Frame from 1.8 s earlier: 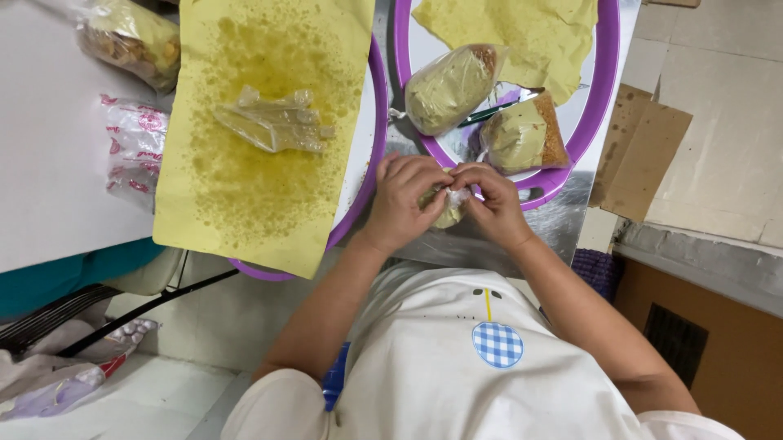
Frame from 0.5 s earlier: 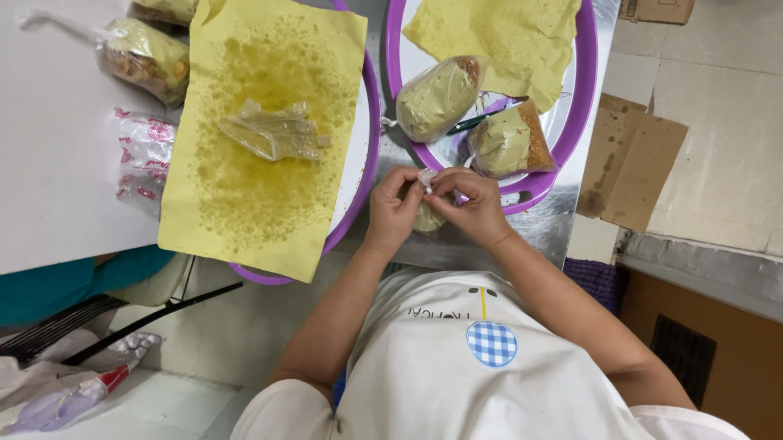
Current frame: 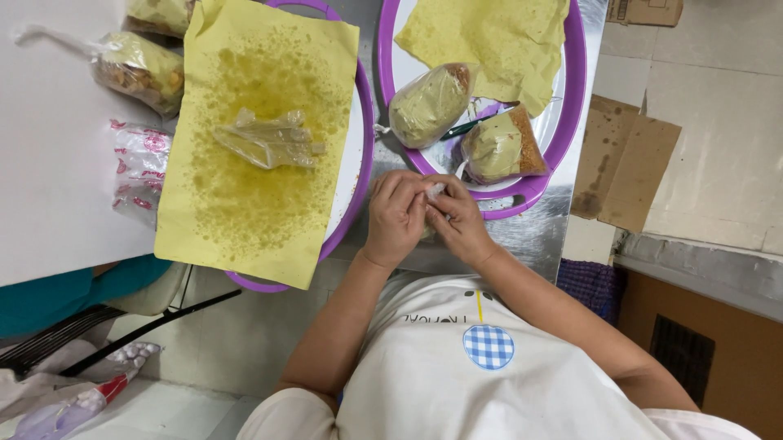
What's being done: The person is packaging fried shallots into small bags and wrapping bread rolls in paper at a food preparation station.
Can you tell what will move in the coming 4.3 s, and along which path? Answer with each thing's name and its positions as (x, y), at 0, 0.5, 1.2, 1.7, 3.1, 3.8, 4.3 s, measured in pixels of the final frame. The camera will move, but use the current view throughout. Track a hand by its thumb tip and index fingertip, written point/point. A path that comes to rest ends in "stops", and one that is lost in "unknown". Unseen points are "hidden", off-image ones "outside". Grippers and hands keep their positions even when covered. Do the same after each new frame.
knotted plastic bag with yellow paper and fried shallots: (429, 220) (467, 186) (536, 71) (534, 78) stops
clear plastic bag of fried shallots with yellow paper: hidden outside outside outside (361, 133) (405, 212) (414, 218)
left hand: (420, 190)/(430, 187) (466, 149)/(483, 145) (446, 94)/(450, 75) outside (335, 73)/(335, 74) (388, 210)/(388, 205) (387, 226)/(382, 205)
right hand: (425, 206)/(417, 201) (488, 174)/(479, 148) (562, 70)/(583, 71) (584, 74)/(609, 61) (435, 142)/(450, 86) (430, 203)/(425, 208) (439, 189)/(433, 197)

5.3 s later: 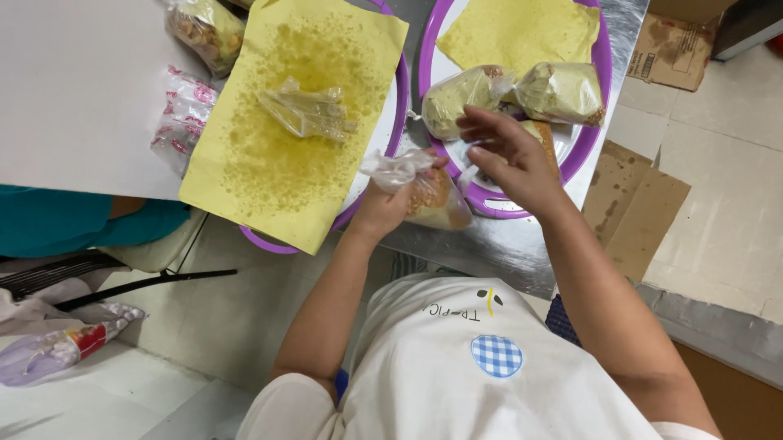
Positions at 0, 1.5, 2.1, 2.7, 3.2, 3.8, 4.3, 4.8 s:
clear plastic bag of fried shallots with yellow paper: (434, 198) (457, 212) (448, 225) (430, 220) stops
left hand: (419, 178)/(431, 179) (454, 176)/(474, 177) (471, 219)/(480, 195) (438, 183)/(447, 198) (427, 169)/(432, 156) (418, 210)/(422, 226) (420, 217)/(426, 199) (425, 217)/(431, 211)
right hand: (464, 160)/(460, 116) (460, 255)/(466, 173) (416, 238)/(413, 204) (417, 221)/(414, 208) (414, 217)/(417, 216) (419, 224)/(417, 213) (417, 219)/(417, 219) (420, 217)/(414, 214)

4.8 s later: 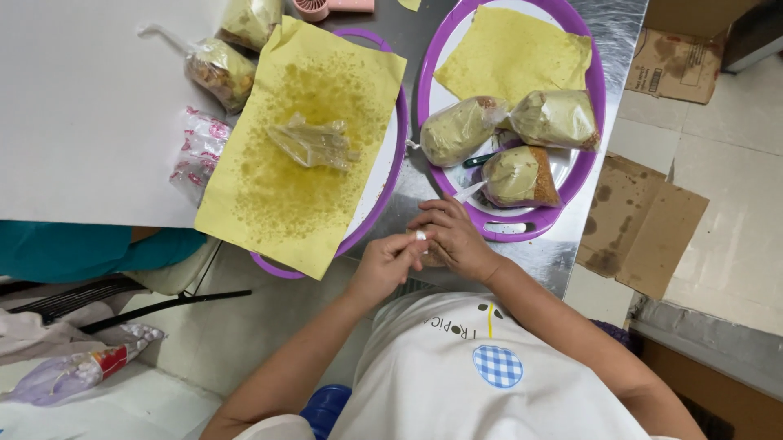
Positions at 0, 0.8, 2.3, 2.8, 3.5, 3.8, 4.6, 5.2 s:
clear plastic bag of fried shallots with yellow paper: (429, 251) (432, 247) (422, 226) (424, 232) (427, 229) (427, 225) (439, 222) (438, 224)
left hand: (424, 243)/(431, 237) (401, 231)/(403, 244) (412, 196)/(413, 203) (413, 208)/(416, 222) (419, 212)/(425, 205) (426, 214)/(430, 204) (438, 212)/(432, 209) (437, 209)/(440, 206)
right hand: (420, 243)/(415, 239) (417, 241)/(421, 235) (418, 202)/(420, 194) (420, 227)/(423, 215) (423, 218)/(429, 213) (428, 219)/(434, 215) (441, 214)/(445, 211) (443, 210)/(446, 206)

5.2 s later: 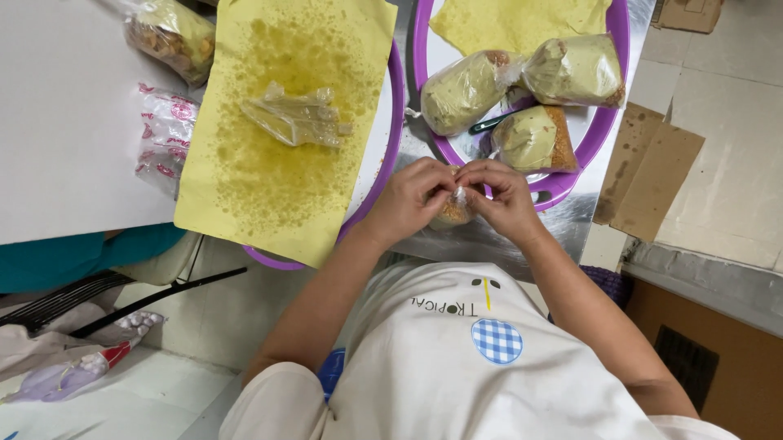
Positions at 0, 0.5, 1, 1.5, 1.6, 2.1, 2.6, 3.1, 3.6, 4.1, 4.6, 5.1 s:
clear plastic bag of fried shallots with yellow paper: (451, 209) (458, 209) (451, 202) (454, 211) (453, 212) (448, 215) (459, 210) (461, 197) (455, 198) (464, 194) (512, 167) (472, 199)
tied plastic bag of fried shallots with yellow paper: (464, 93) (464, 93) (464, 93) (464, 93) (464, 93) (464, 93) (464, 93) (464, 93) (464, 93) (468, 78) (418, 140) (387, 207)
left hand: (449, 192)/(453, 189) (453, 195)/(452, 193) (448, 192)/(442, 193) (450, 186)/(451, 185) (452, 187)/(451, 185) (449, 189)/(452, 185) (453, 185)/(454, 184) (455, 182)/(455, 180) (476, 136)/(457, 51) (474, 109)/(454, 38) (389, 114)/(430, 103) (355, 177)/(399, 156)
right hand: (456, 192)/(458, 187) (458, 197)/(461, 189) (453, 194)/(457, 187) (456, 194)/(461, 188) (458, 194)/(461, 189) (449, 195)/(458, 191) (460, 187)/(455, 183) (458, 196)/(450, 196) (432, 242)/(477, 163) (450, 220)/(495, 166) (523, 178)/(515, 152) (449, 206)/(468, 174)

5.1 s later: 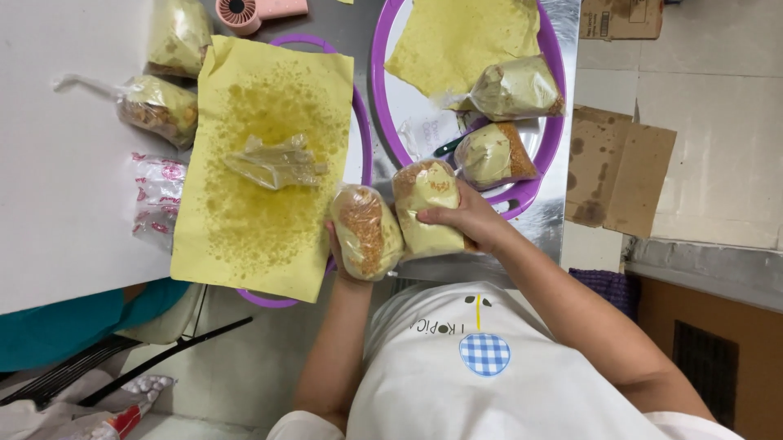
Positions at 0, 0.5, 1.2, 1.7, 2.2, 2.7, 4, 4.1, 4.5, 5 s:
clear plastic bag of fried shallots with yellow paper: (429, 209) (418, 147) (426, 142) (449, 149) (449, 149) (449, 149) (430, 149) (435, 143) (435, 132) (425, 151)
tied plastic bag of fried shallots with yellow paper: (366, 231) (368, 143) (393, 106) (396, 108) (395, 130) (521, 180) (516, 199) (510, 200) (491, 204) (489, 200)
left hand: (331, 207)/(370, 184) (349, 124)/(374, 123) (407, 93)/(380, 72) (424, 121)/(378, 82) (407, 129)/(377, 115) (499, 173)/(472, 137) (453, 165)/(423, 109) (453, 159)/(429, 99) (453, 153)/(418, 101) (444, 159)/(411, 127)
right hand: (413, 219)/(430, 189) (399, 168)/(455, 126) (416, 189)/(439, 141) (468, 177)/(463, 171) (531, 191)/(536, 179) (535, 174)/(514, 163) (512, 200)/(524, 184) (507, 200)/(520, 183) (488, 206)/(502, 185) (490, 200)/(504, 178)

